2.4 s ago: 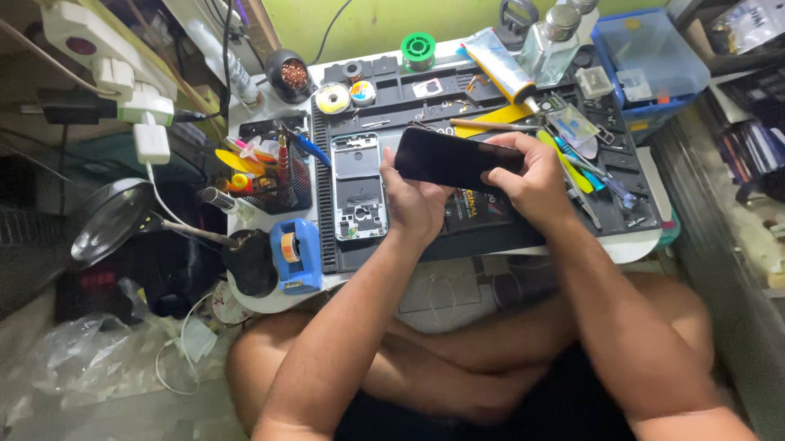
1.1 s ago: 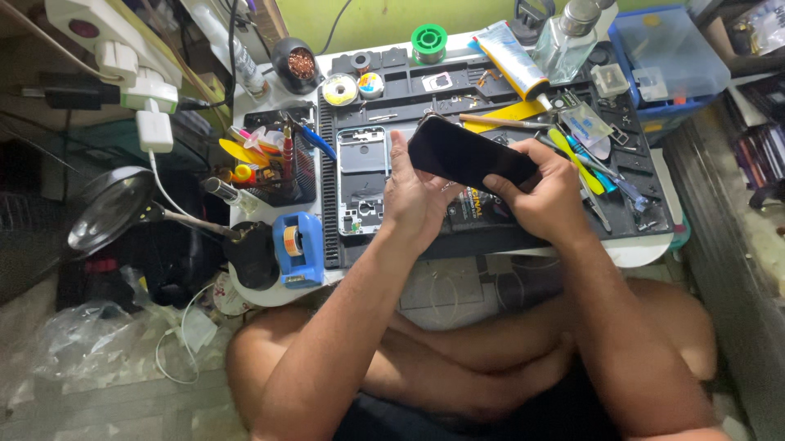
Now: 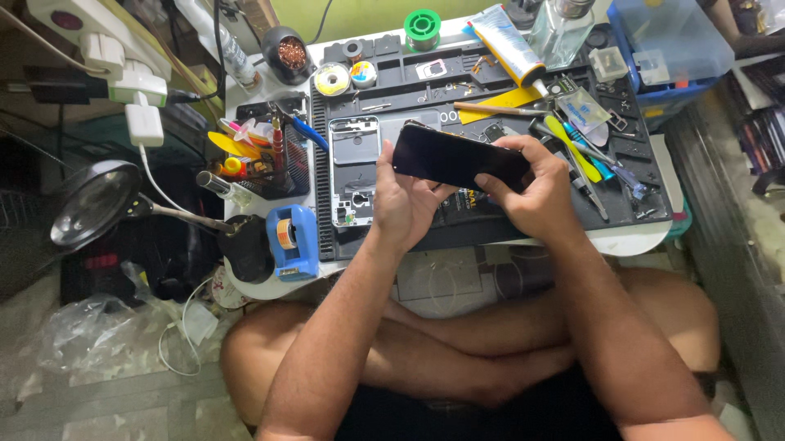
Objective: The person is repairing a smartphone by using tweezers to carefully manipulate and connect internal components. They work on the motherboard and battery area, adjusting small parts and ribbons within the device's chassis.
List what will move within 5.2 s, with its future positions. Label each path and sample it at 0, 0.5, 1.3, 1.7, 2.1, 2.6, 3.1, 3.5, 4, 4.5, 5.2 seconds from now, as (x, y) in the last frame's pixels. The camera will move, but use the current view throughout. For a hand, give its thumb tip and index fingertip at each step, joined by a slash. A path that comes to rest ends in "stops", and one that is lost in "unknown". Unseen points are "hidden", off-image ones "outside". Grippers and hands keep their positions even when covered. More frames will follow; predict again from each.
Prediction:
opened black smartphone: (460, 159) (461, 163) (464, 185) (472, 168) (454, 177) (467, 201) (467, 215) (461, 209) (450, 187) (443, 177) (442, 186)
white phone battery with yellow edges: hidden hidden (477, 186) (490, 172) (467, 189) (474, 219) (469, 233) (464, 224) (457, 195) (451, 190) (447, 201)
left hand: (385, 142)/(431, 139) (386, 143)/(425, 146) (387, 156)/(417, 161) (421, 181)/(434, 130) (431, 194)/(453, 163) (462, 197)/(463, 156) (468, 213)/(477, 139) (457, 203)/(470, 149) (417, 163)/(453, 150) (456, 187)/(456, 151) (452, 186)/(444, 153)
right hand: (478, 180)/(492, 153) (480, 179)/(493, 151) (489, 190)/(486, 192) (505, 178)/(492, 183) (477, 213)/(479, 187) (483, 183)/(484, 169) (484, 199)/(485, 189) (489, 192)/(497, 168) (483, 197)/(486, 179) (486, 177)/(479, 171) (491, 192)/(480, 177)

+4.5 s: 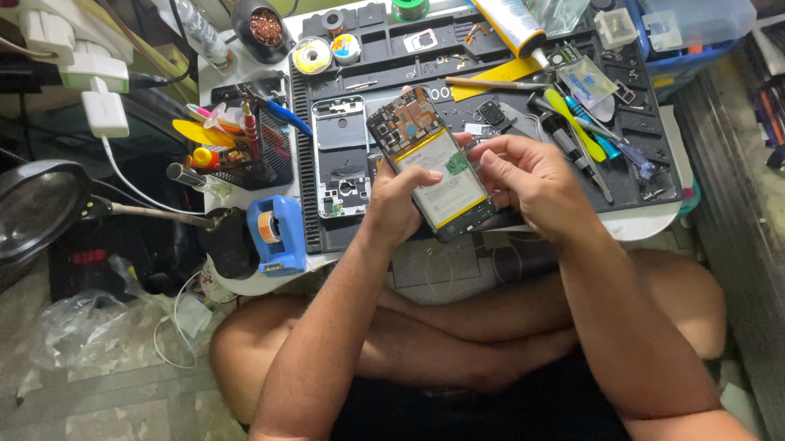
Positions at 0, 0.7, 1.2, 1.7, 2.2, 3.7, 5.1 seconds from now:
opened black smartphone: (430, 164) (430, 174) (422, 167) (389, 152) (419, 167) (422, 174) (432, 176)
white phone battery with yellow edges: (439, 178) (435, 190) (429, 182) (401, 167) (427, 181) (428, 187) (439, 190)
black Meetoo battery package: (427, 176) (427, 176) (473, 172) (485, 187) (483, 185) hidden hidden
left hand: (445, 175)/(444, 134) (440, 174)/(431, 137) (415, 168)/(422, 126) (378, 157)/(399, 108) (401, 172)/(444, 133) (378, 136)/(444, 130) (435, 181)/(428, 144)
right hand: (478, 162)/(470, 156) (484, 179)/(471, 162) (493, 212)/(490, 183) (509, 227)/(505, 208) (507, 168)/(475, 153) (460, 174)/(461, 158) (458, 169)/(453, 151)

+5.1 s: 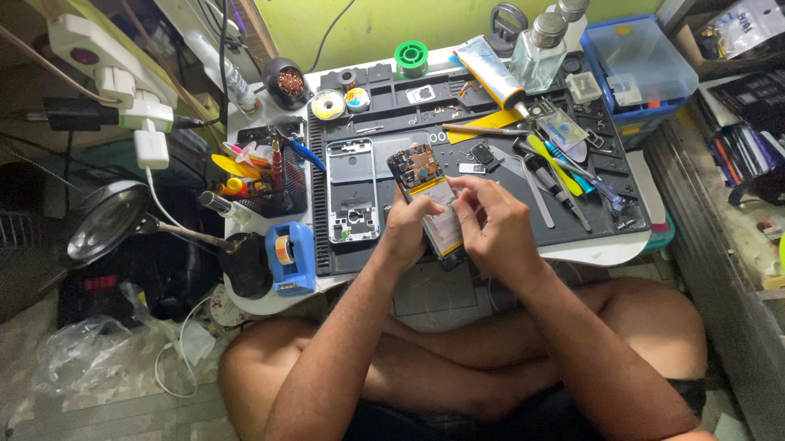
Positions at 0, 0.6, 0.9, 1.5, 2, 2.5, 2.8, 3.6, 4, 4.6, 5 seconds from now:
left hand: (436, 210)/(429, 179) (438, 213)/(436, 174) (438, 213)/(438, 174) (436, 210)/(435, 173) (436, 206)/(427, 173) (436, 208)/(430, 174) (436, 209)/(431, 173) (436, 210)/(435, 174) (434, 209)/(435, 175) (393, 179)/(443, 164) (403, 180)/(437, 169)
right hand: (455, 197)/(452, 182) (469, 191)/(465, 181) (466, 193)/(462, 187) (458, 205)/(457, 197) (448, 205)/(454, 195) (452, 201)/(458, 201) (452, 199)/(459, 201) (456, 198)/(460, 202) (457, 201)/(460, 203) (450, 203)/(456, 205) (452, 206)/(454, 208)

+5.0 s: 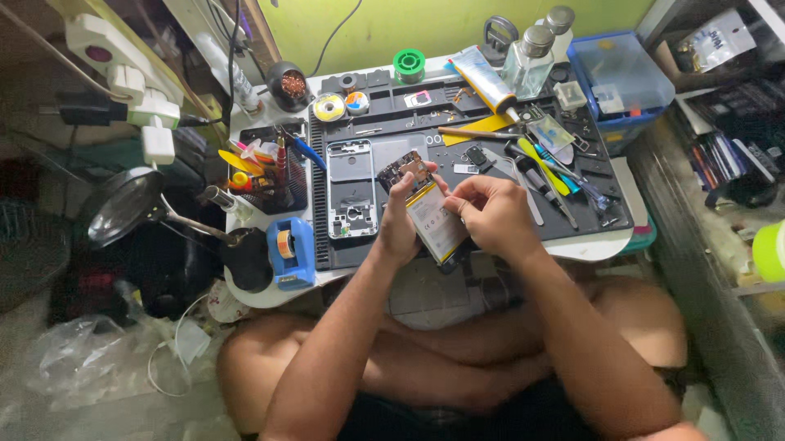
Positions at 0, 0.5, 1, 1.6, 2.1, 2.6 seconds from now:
white phone battery with yellow edges: (435, 222) (431, 223) (434, 221) (436, 222) (429, 219) (450, 174)
right hand: (449, 202)/(451, 203) (444, 195)/(452, 206) (450, 197)/(452, 200) (449, 200)/(450, 203) (447, 192)/(446, 201) (480, 151)/(476, 159)

